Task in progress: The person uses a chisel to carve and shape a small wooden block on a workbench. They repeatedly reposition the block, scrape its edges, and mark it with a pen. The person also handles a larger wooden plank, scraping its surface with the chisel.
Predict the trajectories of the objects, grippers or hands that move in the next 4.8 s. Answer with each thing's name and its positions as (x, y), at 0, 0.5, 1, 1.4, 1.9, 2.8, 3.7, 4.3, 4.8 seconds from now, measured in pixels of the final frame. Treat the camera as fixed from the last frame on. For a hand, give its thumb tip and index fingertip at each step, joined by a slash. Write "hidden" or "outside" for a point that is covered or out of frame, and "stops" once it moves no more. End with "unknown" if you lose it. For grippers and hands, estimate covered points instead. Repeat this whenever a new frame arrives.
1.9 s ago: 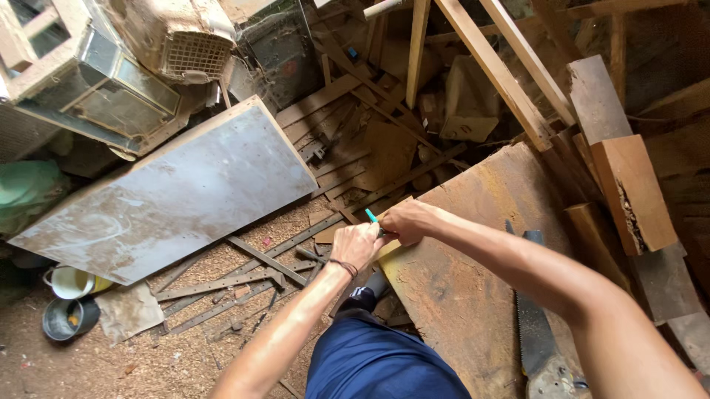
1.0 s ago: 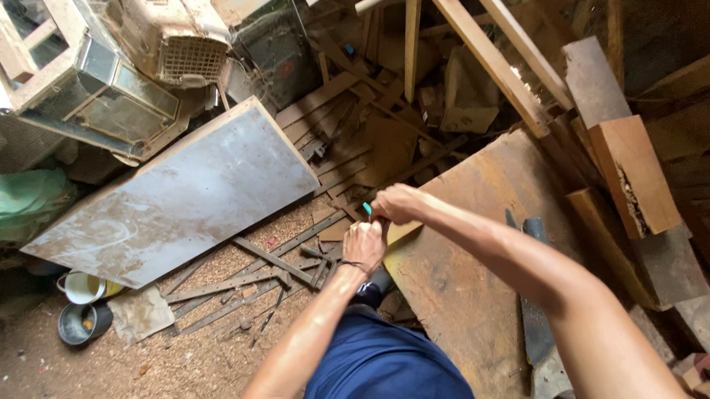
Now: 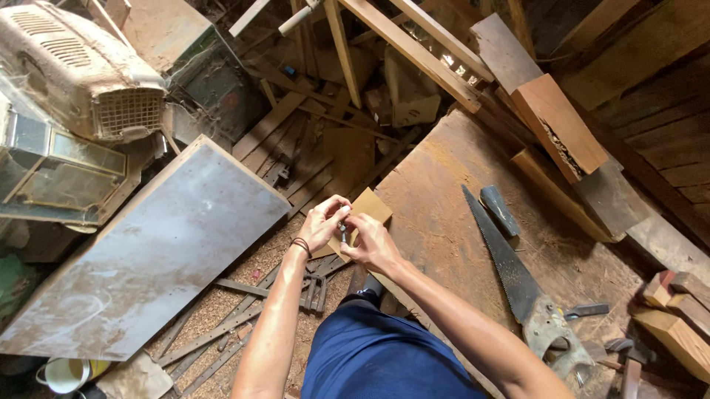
teal C-clamp: (343, 231) (333, 227) (335, 224) (339, 221) (338, 220) (344, 225) (341, 225) (339, 224) (336, 188)
left hand: (346, 209)/(348, 209) (325, 228)/(330, 227) (330, 220)/(330, 208) (335, 213)/(337, 209) (337, 214)/(338, 207) (341, 215)/(341, 209) (341, 214)/(342, 210) (336, 213)/(338, 213) (328, 180)/(327, 178)
right hand: (343, 245)/(347, 221) (353, 238)/(337, 229) (349, 237)/(347, 238) (340, 235)/(344, 216) (350, 230)/(354, 226) (355, 231)/(359, 192) (366, 224)/(349, 229) (338, 234)/(347, 231) (344, 198)/(348, 200)

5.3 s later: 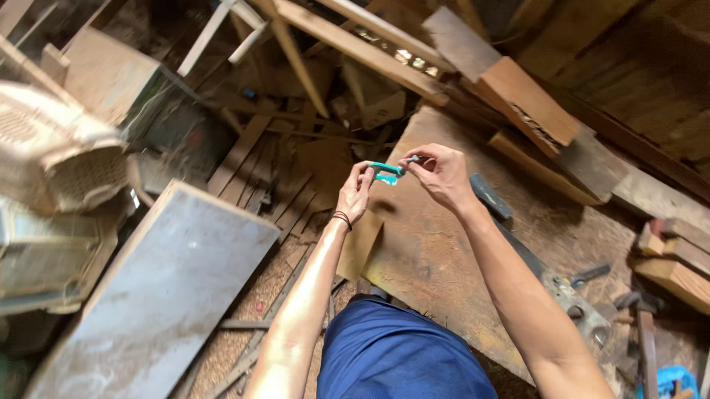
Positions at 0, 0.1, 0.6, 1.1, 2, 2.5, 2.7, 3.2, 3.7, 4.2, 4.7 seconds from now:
teal C-clamp: (387, 171) (401, 168) (451, 159) (457, 179) (479, 189) stops
small yellowish wooden block: (359, 242) (359, 242) (384, 231) (388, 233) (615, 280) (618, 278) (577, 265) (433, 245) (455, 233) (431, 226) (393, 231)
folded dark gray sandpaper: (490, 197) (490, 197) (490, 197) (490, 197) (490, 197) (490, 197) (490, 197) (490, 197) (527, 189) (449, 235) (450, 214)
left hand: (370, 170)/(371, 164) (386, 176)/(381, 161) (399, 238)/(378, 194) (398, 244)/(385, 202) (588, 244)/(563, 226) (578, 254)/(557, 247) (543, 235)/(545, 240) (414, 221)/(412, 215) (426, 195)/(453, 198) (390, 200)/(421, 189) (345, 218)/(368, 198)
right hand: (405, 162)/(404, 157) (425, 159)/(425, 155) (496, 173)/(489, 173) (489, 210)/(488, 205) (608, 313)/(620, 286) (626, 314)/(637, 289) (582, 296)/(590, 271) (460, 248)/(458, 243) (532, 208)/(538, 195) (472, 248)/(459, 224) (458, 222)/(460, 204)

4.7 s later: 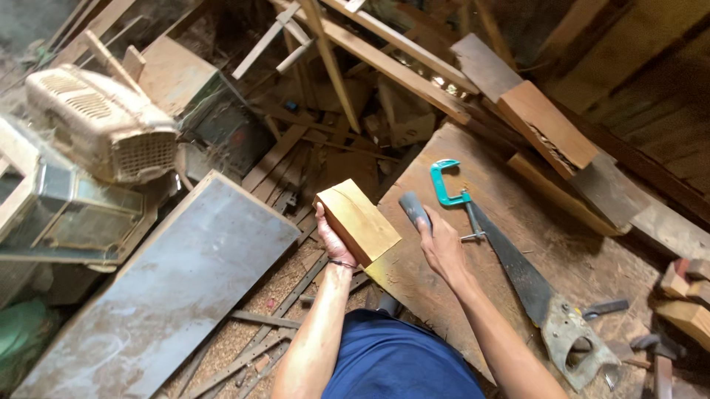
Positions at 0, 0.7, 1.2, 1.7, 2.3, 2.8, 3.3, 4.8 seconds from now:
small yellowish wooden block: (358, 222) (344, 224) (380, 222) (394, 223) (393, 214) stops
folded dark gray sandpaper: (415, 211) (402, 217) (439, 200) (418, 204) (435, 186) (408, 199) (407, 192) (425, 188)
left hand: (315, 206)/(343, 193) (301, 216)/(323, 206) (356, 221)/(388, 212) (369, 213)/(402, 241) (393, 219)/(385, 191) (393, 224)/(392, 188) (393, 225)/(389, 192) (396, 225)/(386, 195)
right hand: (419, 217)/(423, 201) (413, 232)/(416, 222) (422, 218)/(427, 201) (399, 232)/(405, 202) (434, 198)/(430, 193) (409, 213)/(418, 187) (414, 203)/(419, 190) (429, 206)/(425, 182)

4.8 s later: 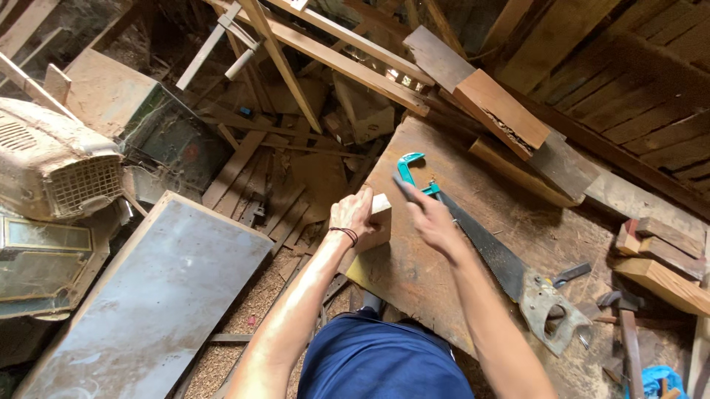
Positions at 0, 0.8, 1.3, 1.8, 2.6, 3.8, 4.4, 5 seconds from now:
small yellowish wooden block: (376, 219) (378, 221) (379, 227) (385, 228) (392, 231) (380, 227) stops
folded dark gray sandpaper: (406, 191) (405, 237) (389, 209) (398, 211) (409, 222) (384, 201) (414, 211) (415, 221)
left hand: (380, 228)/(367, 199) (377, 232)/(367, 205) (386, 238)/(376, 213) (383, 243)/(376, 216) (396, 242)/(387, 217) (367, 209)/(367, 212) (366, 209)/(362, 209) (360, 214)/(361, 218)
right hand: (411, 208)/(405, 184) (425, 257)/(407, 234) (402, 231)/(394, 209) (418, 231)/(405, 206) (419, 240)/(410, 219) (398, 220)/(388, 196) (432, 235)/(417, 213) (435, 241)/(418, 219)

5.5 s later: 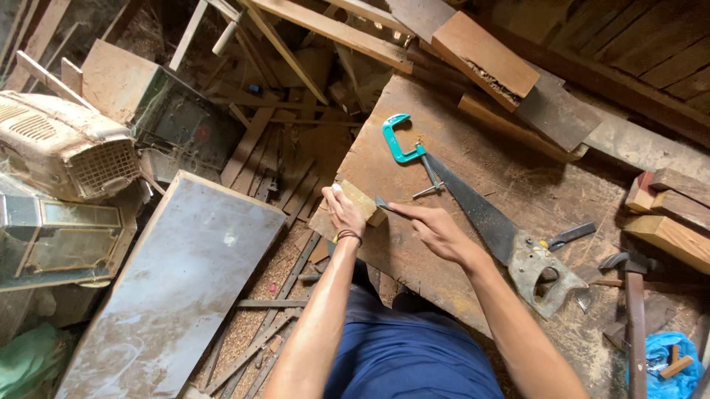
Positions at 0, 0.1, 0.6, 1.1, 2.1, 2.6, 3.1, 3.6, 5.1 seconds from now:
small yellowish wooden block: (362, 205) (361, 203) (367, 205) (366, 206) (362, 203) (365, 207) (378, 203) (443, 222) (452, 242)
folded dark gray sandpaper: (387, 206) (402, 200) (398, 190) (382, 230) (361, 180) (364, 183) (379, 180) (461, 207) (478, 248)
left hand: (334, 185)/(340, 191) (337, 188)/(339, 194) (367, 219)/(355, 184) (364, 207)/(350, 185) (368, 209)/(356, 188) (370, 220)/(357, 189) (391, 210)/(377, 192) (444, 239)/(453, 207) (448, 250)/(469, 226)
right hand: (407, 211)/(385, 193) (422, 217)/(401, 197) (413, 209)/(400, 181) (398, 246)/(383, 222) (386, 204)/(369, 183) (388, 205)/(374, 183) (399, 206)/(388, 185) (457, 247)/(465, 221) (458, 279)/(474, 254)

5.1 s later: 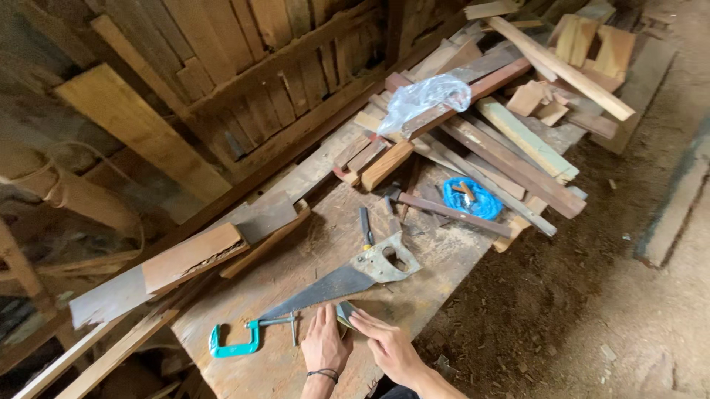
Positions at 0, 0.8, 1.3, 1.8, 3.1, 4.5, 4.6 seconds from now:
small yellowish wooden block: (342, 327) (336, 321) (329, 330) (334, 328) (334, 327) (323, 317) (318, 325)
folded dark gray sandpaper: (347, 311) (338, 304) (341, 314) (337, 315) (331, 305) (299, 319) (300, 318)
left hand: (347, 333)/(331, 307) (349, 323)/(324, 303) (312, 304)/(313, 304) (322, 305)/(327, 315) (319, 308)/(323, 318) (328, 340)/(303, 318) (329, 339)/(308, 320)
right hand: (371, 337)/(351, 317) (359, 315)/(345, 300) (356, 325)/(342, 305) (356, 333)/(340, 316) (347, 334)/(333, 314) (322, 352)/(306, 334) (325, 339)/(309, 330)

